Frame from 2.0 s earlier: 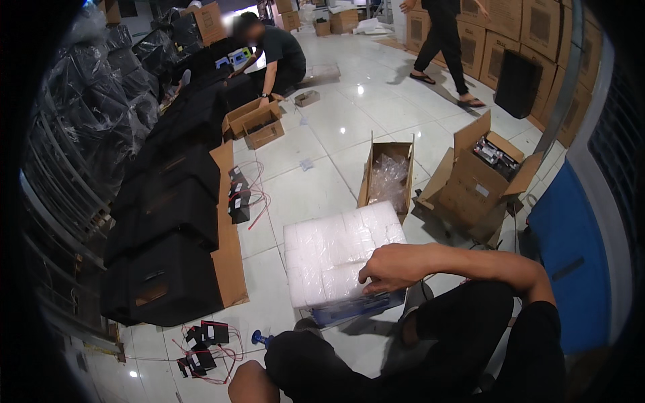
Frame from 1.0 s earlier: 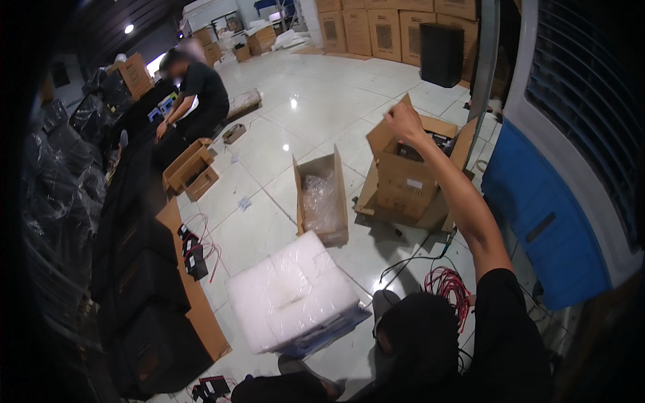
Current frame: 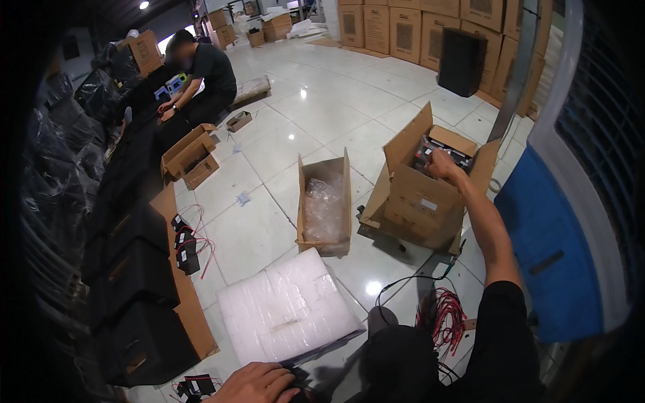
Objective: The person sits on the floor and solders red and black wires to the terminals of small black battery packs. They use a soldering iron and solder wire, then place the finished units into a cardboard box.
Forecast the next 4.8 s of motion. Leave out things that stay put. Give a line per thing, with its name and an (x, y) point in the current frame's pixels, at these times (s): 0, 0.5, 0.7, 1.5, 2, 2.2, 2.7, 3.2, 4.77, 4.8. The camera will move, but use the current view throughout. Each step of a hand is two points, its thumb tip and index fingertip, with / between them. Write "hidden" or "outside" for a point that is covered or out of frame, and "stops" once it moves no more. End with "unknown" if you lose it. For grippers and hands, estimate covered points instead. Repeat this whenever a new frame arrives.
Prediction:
black battery with white label: hidden (432, 163) (430, 164) (319, 260) (271, 307) (281, 309) (290, 322) stops
clear plastic bag: hidden (432, 163) (429, 164) (304, 263) (227, 322) (204, 316) (188, 313) (185, 277) hidden hidden
left hand: (294, 392)/(291, 378) (297, 390)/(293, 377) (292, 390)/(290, 378) (319, 329)/(270, 260) (219, 320)/(220, 310) (199, 314)/(199, 303) (190, 311)/(197, 280) (183, 301)/(196, 273) (299, 343)/(272, 299) (301, 340)/(277, 298)
right hand: (428, 168)/(431, 167) (430, 169)/(436, 162) (430, 177)/(439, 169) (345, 273)/(338, 216) (288, 327)/(289, 285) (292, 322)/(292, 287) (225, 331)/(191, 298) (224, 287)/(191, 284) (284, 311)/(265, 308) (280, 316)/(262, 315)

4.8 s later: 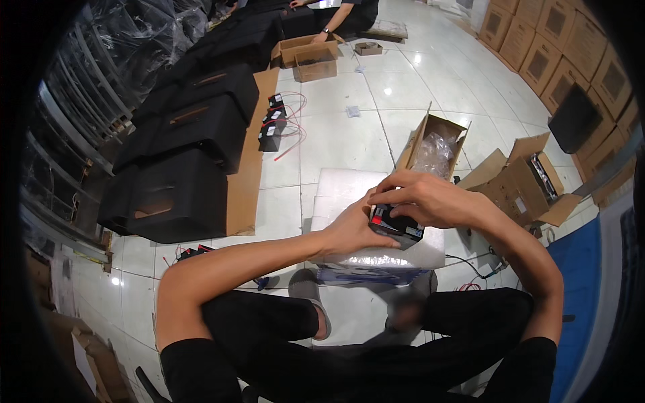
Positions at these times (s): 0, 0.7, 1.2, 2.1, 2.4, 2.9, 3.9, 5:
black battery with white label: (396, 224) (398, 212) (397, 211) (394, 213) (394, 213) (393, 212) (362, 203) (406, 206)
left hand: (393, 248)/(388, 198) (391, 241)/(382, 188) (389, 241)/(381, 185) (387, 241)/(377, 188) (386, 240)/(375, 186) (386, 240)/(376, 187) (350, 231)/(352, 180) (373, 245)/(430, 202)
right hand: (401, 211)/(384, 202) (450, 159)/(443, 157) (422, 230)/(413, 218) (495, 136)/(485, 149) (602, 152)/(606, 142) (492, 114)/(504, 107) (534, 217)/(530, 213) (481, 279)/(478, 278)

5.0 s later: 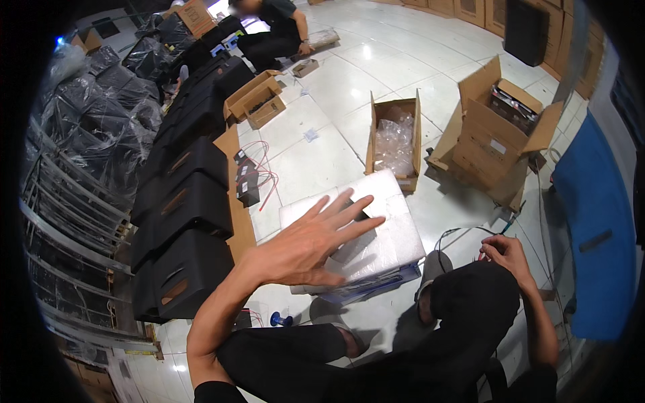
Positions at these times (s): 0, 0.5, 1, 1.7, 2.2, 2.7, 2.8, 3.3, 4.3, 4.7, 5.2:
black battery with white label: (351, 220) (343, 231) (340, 229) (340, 229) (340, 229) (340, 229) (340, 229) (340, 229) (357, 225) stops
red and black wire pair: hidden hidden (509, 276) (534, 259) (398, 205) (287, 252) (307, 230) (363, 265) (366, 279) (369, 275) (366, 272)
left hand: (337, 267)/(371, 205) (327, 250)/(335, 195) (325, 247)/(323, 189) (334, 230)/(329, 189) (275, 218)/(386, 179) (274, 186)/(299, 212) (308, 204)/(331, 238) (376, 250)/(387, 269) (329, 217)/(340, 208) stops
right hand: (485, 247)/(483, 247) (513, 247)/(511, 247) (517, 266)/(519, 265) (549, 261)/(548, 267) (479, 239)/(476, 229) (396, 320)/(397, 297) (377, 276)/(378, 259) (377, 189)/(367, 189) (377, 192)/(389, 199) (380, 200)/(391, 197) (380, 197)/(383, 194)

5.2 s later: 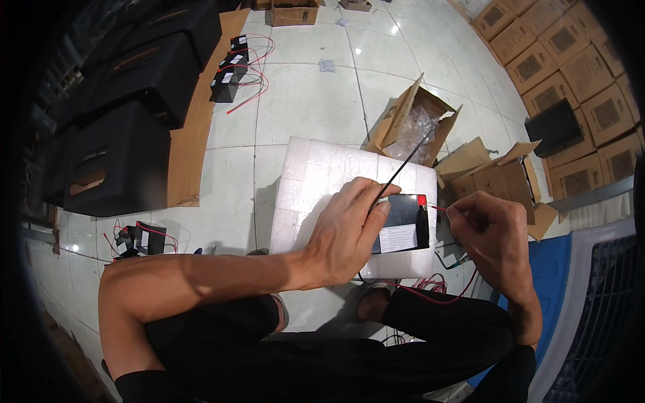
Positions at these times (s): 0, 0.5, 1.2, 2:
right hand: (456, 216)/(457, 213) (452, 217)/(455, 214) (447, 218)/(449, 211) (435, 218)/(434, 207)

